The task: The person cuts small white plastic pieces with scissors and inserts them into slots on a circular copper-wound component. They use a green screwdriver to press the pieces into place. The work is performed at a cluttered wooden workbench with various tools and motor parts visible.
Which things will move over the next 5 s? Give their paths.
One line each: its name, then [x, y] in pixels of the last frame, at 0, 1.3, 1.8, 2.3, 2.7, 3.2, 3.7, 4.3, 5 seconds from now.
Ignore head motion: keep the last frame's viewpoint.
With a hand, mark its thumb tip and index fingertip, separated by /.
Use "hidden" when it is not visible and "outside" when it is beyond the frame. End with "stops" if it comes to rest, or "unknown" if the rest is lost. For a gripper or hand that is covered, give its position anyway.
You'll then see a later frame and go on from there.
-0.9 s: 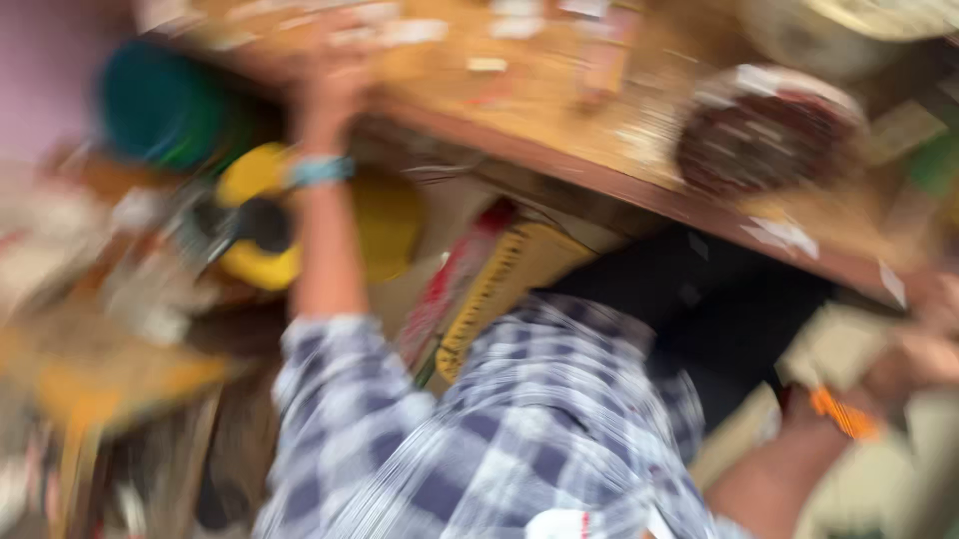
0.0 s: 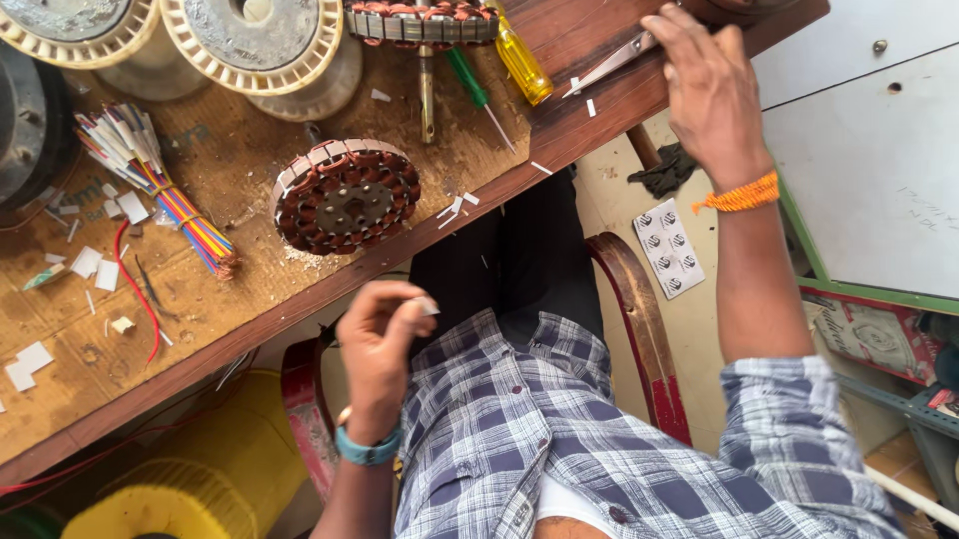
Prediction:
metal scissors: [632, 51] [539, 269] [523, 301] [528, 291] [528, 294] [589, 212] [570, 235] [593, 267] [498, 309]
small white plastic piece: [427, 305] [491, 222] [483, 258] [478, 251] [472, 255] [494, 289] hidden hidden [444, 263]
left hand: [414, 303]/[414, 296] [480, 224]/[483, 215] [473, 257]/[470, 253] [467, 244]/[467, 244] [461, 243]/[461, 245] [497, 292]/[479, 227] [503, 307]/[525, 259] [507, 305]/[506, 289] [432, 261]/[437, 251]
right hand: [682, 71]/[661, 33] [536, 331]/[522, 301] [547, 388]/[506, 337] [559, 365]/[520, 327] [554, 366]/[532, 340] [521, 288]/[519, 238] [523, 292]/[523, 265] [511, 299]/[522, 265] [523, 383]/[479, 335]

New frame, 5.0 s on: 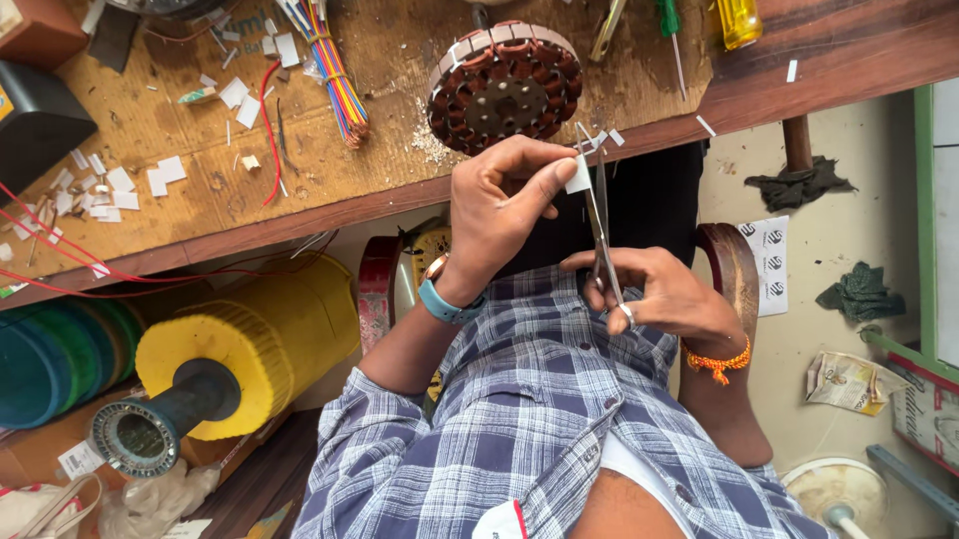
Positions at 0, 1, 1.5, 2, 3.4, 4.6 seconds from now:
metal scissors: [602, 247] [601, 252] [601, 244] [627, 245] [606, 257] outside
small white plastic piece: [577, 175] [572, 177] [577, 179] [569, 166] [591, 186] [481, 140]
left hand: [566, 167]/[572, 159] [566, 162]/[569, 161] [571, 161]/[573, 162] [558, 152]/[564, 150] [579, 180]/[585, 177] [469, 145]/[462, 134]
right hand: [603, 332]/[568, 268] [606, 338]/[583, 282] [603, 329]/[586, 271] [621, 312]/[608, 279] [597, 338]/[591, 291] [722, 4]/outside

